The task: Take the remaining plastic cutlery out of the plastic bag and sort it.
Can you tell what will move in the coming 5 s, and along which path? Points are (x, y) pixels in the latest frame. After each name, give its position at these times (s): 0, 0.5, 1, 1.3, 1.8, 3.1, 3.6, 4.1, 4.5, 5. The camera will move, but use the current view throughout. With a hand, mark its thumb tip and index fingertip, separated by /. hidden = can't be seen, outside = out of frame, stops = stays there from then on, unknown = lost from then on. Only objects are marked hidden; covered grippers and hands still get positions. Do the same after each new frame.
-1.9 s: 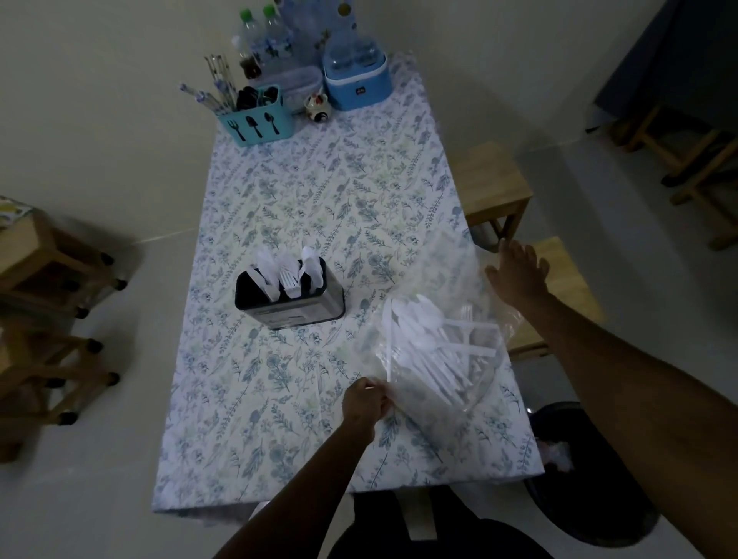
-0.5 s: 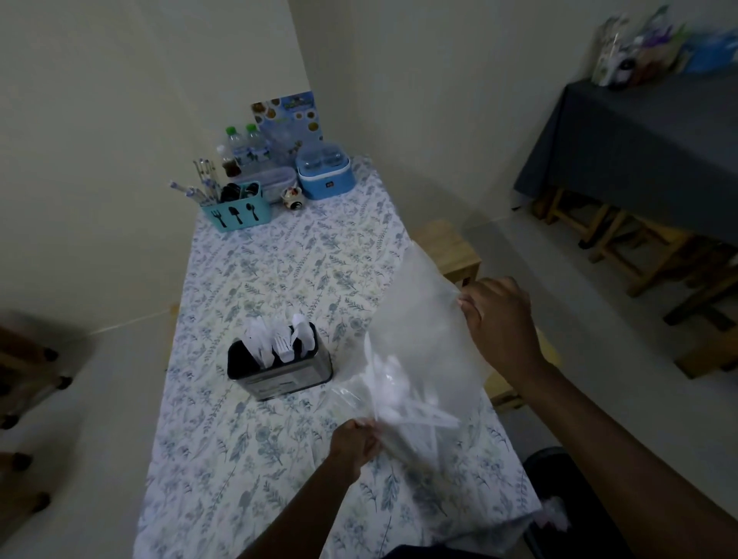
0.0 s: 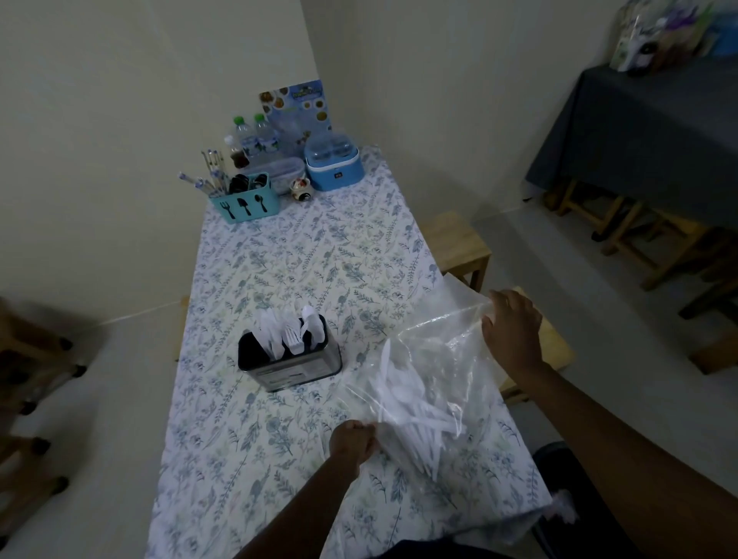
clear plastic bag: (429, 378) (438, 367) (434, 370) (434, 370) (437, 364) (430, 366) (428, 367) (424, 362) (417, 368) (412, 374)
large bunch of white plastic cutlery: (408, 409) (402, 391) (403, 392) (402, 394) (407, 376) (405, 383) (394, 396) (308, 483) (292, 445) (284, 457)
left hand: (376, 429)/(372, 431) (374, 424)/(375, 437) (372, 446)/(374, 438) (369, 426)/(375, 431) (359, 435)/(363, 440) (407, 425)/(414, 428) (392, 440)/(382, 431) (292, 513)/(292, 483) (286, 474)/(275, 463) (331, 431)/(314, 434)
right hand: (489, 326)/(494, 302) (396, 445)/(405, 437) (403, 445)/(406, 450) (401, 446)/(403, 453) (416, 411)/(421, 418) (413, 419)/(418, 431) (414, 413)/(416, 423) (405, 414)/(407, 422) (397, 419)/(400, 430) (392, 437)/(394, 445)

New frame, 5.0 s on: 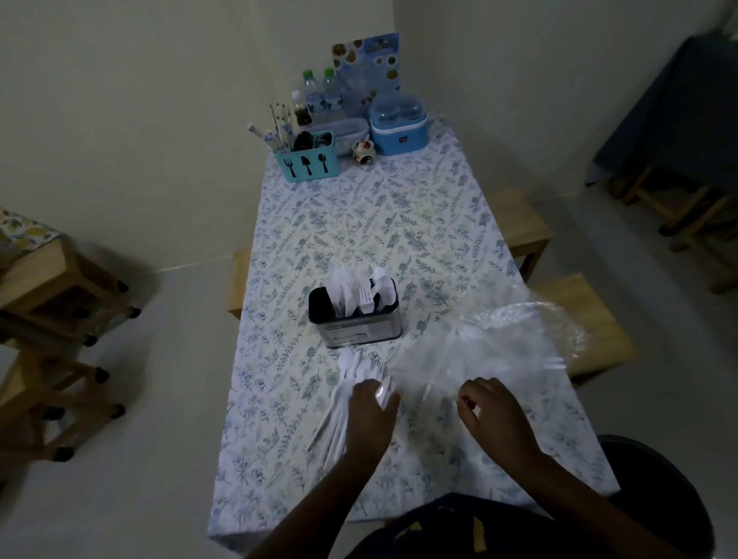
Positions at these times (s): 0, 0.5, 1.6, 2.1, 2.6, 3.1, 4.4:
clear plastic bag: (490, 343) (493, 346) (503, 314) (501, 324) (497, 353) (497, 352) (505, 354)
small bunch of white plastic cutlery: hidden (484, 352) (476, 340) (464, 379) (463, 407) (483, 425) (492, 405)
left hand: (400, 389)/(380, 391) (432, 387)/(428, 390) (441, 376)/(443, 373) (433, 386)/(440, 383) (428, 399)/(433, 392) (477, 399)/(450, 393) (431, 401)/(427, 398)
right hand: (464, 402)/(467, 410) (485, 379)/(486, 388) (576, 253)/(574, 262) (573, 261)/(573, 271) (565, 295)/(559, 298) (550, 309)/(558, 289) (494, 454)/(504, 454)

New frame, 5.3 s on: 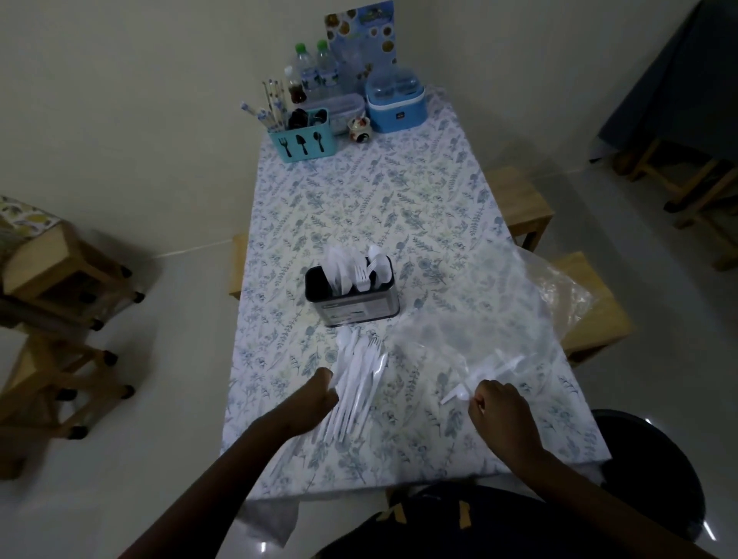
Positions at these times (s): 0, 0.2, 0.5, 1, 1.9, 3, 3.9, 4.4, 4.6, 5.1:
small bunch of white plastic cutlery: (484, 376) (484, 376) (484, 376) (487, 382) (458, 383) (364, 362) hidden hidden hidden hidden
left hand: (343, 391)/(332, 386) (324, 381)/(321, 378) (327, 376)/(319, 362) (437, 396)/(432, 378) (439, 396)/(433, 393) (377, 389)/(360, 374) (323, 400)/(321, 386) (315, 395)/(317, 382) (318, 396)/(318, 384) (331, 395)/(332, 385)
right hand: (475, 410)/(487, 412) (471, 417)/(480, 416) (469, 417)/(477, 420) (474, 411)/(486, 418) (491, 409)/(501, 415) (513, 426)/(518, 416) (414, 394)/(390, 381) (406, 406)/(390, 390) (401, 395)/(395, 387) (399, 389)/(400, 383)

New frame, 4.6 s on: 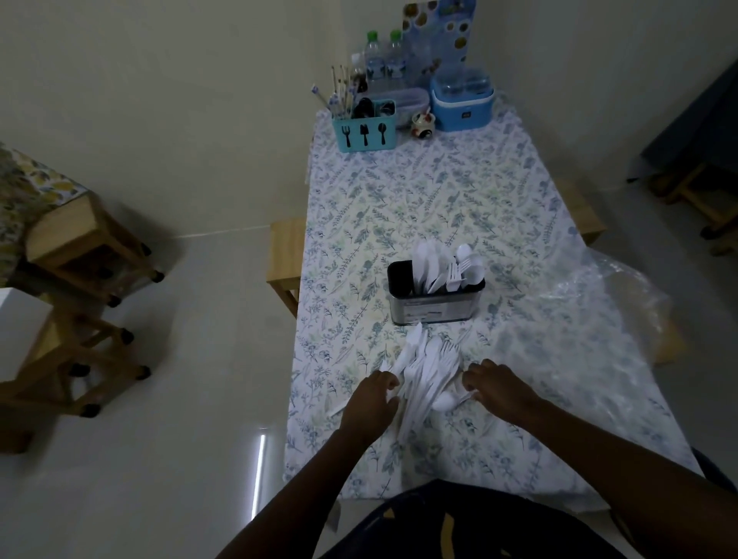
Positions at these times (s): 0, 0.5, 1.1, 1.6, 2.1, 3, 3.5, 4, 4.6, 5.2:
large bunch of white plastic cutlery: (423, 380) (423, 380) (432, 385) (449, 388) (447, 402) stops
bunch of white plastic spoons: hidden hidden hidden hidden hidden (424, 359) (404, 356) (395, 366) (400, 369) (407, 372)
white plastic spoon: (453, 399) (459, 403) (480, 376) (487, 361) (486, 366) (482, 359) (480, 359) (467, 369) stops
left hand: (397, 396)/(396, 384) (412, 396)/(412, 386) (424, 372)/(431, 382) (442, 378)/(431, 373) (425, 369)/(433, 374) (434, 377)/(432, 381) (399, 379)/(401, 375) (390, 381)/(388, 385) (401, 383)/(396, 397) (405, 393)/(400, 393)
right hand: (479, 402)/(474, 393) (478, 395)/(478, 389) (498, 388)/(503, 386) (499, 377)/(498, 373) (498, 381)/(495, 379) (491, 381)/(488, 374) (486, 382)/(482, 378) (475, 389)/(474, 391) stops

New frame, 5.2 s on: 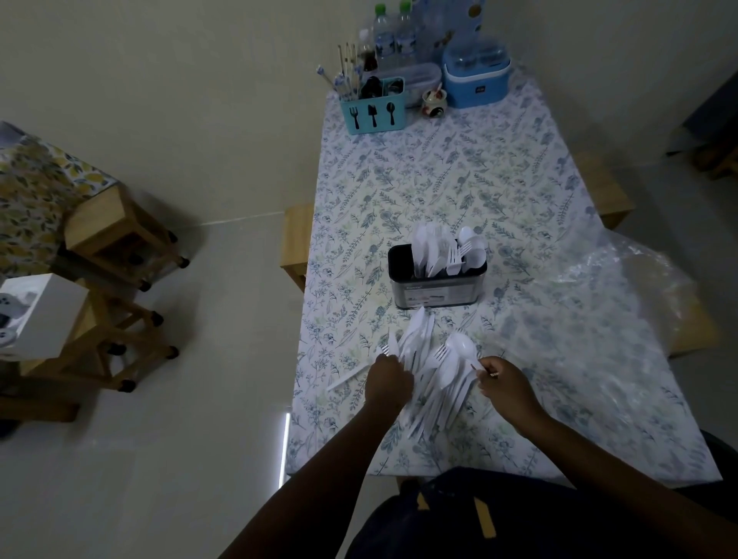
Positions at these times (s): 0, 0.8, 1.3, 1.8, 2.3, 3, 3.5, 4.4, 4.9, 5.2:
bunch of white plastic spoons: (407, 355) (421, 347) (433, 351) (431, 348) (433, 344) (392, 356) (360, 366) (349, 359) (413, 365) (440, 362)
white plastic spoon: (470, 356) (454, 343) (449, 348) (448, 352) (447, 368) hidden hidden hidden hidden hidden
left hand: (404, 375)/(400, 376) (431, 363)/(436, 364) (438, 340)/(446, 360) (441, 345)/(441, 352) (438, 338)/(444, 350) (393, 351)/(407, 361) (361, 361)/(371, 372) (357, 354)/(358, 361) (422, 366)/(430, 371) (451, 369)/(465, 375)
right hand: (479, 371)/(475, 377) (464, 359)/(459, 342) (453, 358)/(458, 361) (455, 362)/(465, 365) (453, 369)/(460, 374) (448, 342)/(447, 344) (418, 328)/(424, 314) (423, 321)/(436, 328) (444, 313)/(450, 322) (452, 319)/(459, 329)

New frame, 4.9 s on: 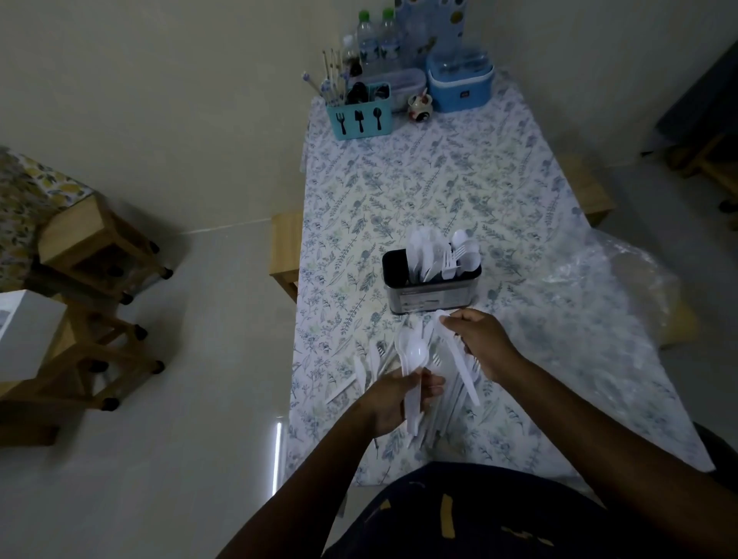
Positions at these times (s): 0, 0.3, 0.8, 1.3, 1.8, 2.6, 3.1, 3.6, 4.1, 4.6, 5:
bunch of white plastic spoons: (413, 371) (440, 368) (440, 366) (391, 370) (382, 370) (416, 357) (432, 360) (448, 348) (491, 258) (477, 246) (469, 254)
left hand: (421, 373)/(431, 377) (452, 374)/(465, 379) (451, 367)/(456, 377) (399, 367)/(403, 374) (389, 368)/(395, 375) (434, 362)/(430, 367) (451, 373)/(442, 385) (468, 373)/(457, 378) (439, 346)/(440, 345) stops
right hand: (442, 318)/(448, 327) (450, 323)/(457, 334) (451, 324)/(461, 335) (461, 386)/(451, 360) (444, 404)/(449, 362) (443, 328)/(437, 327) (430, 333)/(430, 318) (438, 332)/(440, 326) (491, 233)/(500, 227) (475, 223)/(484, 224) (471, 250)/(476, 250)

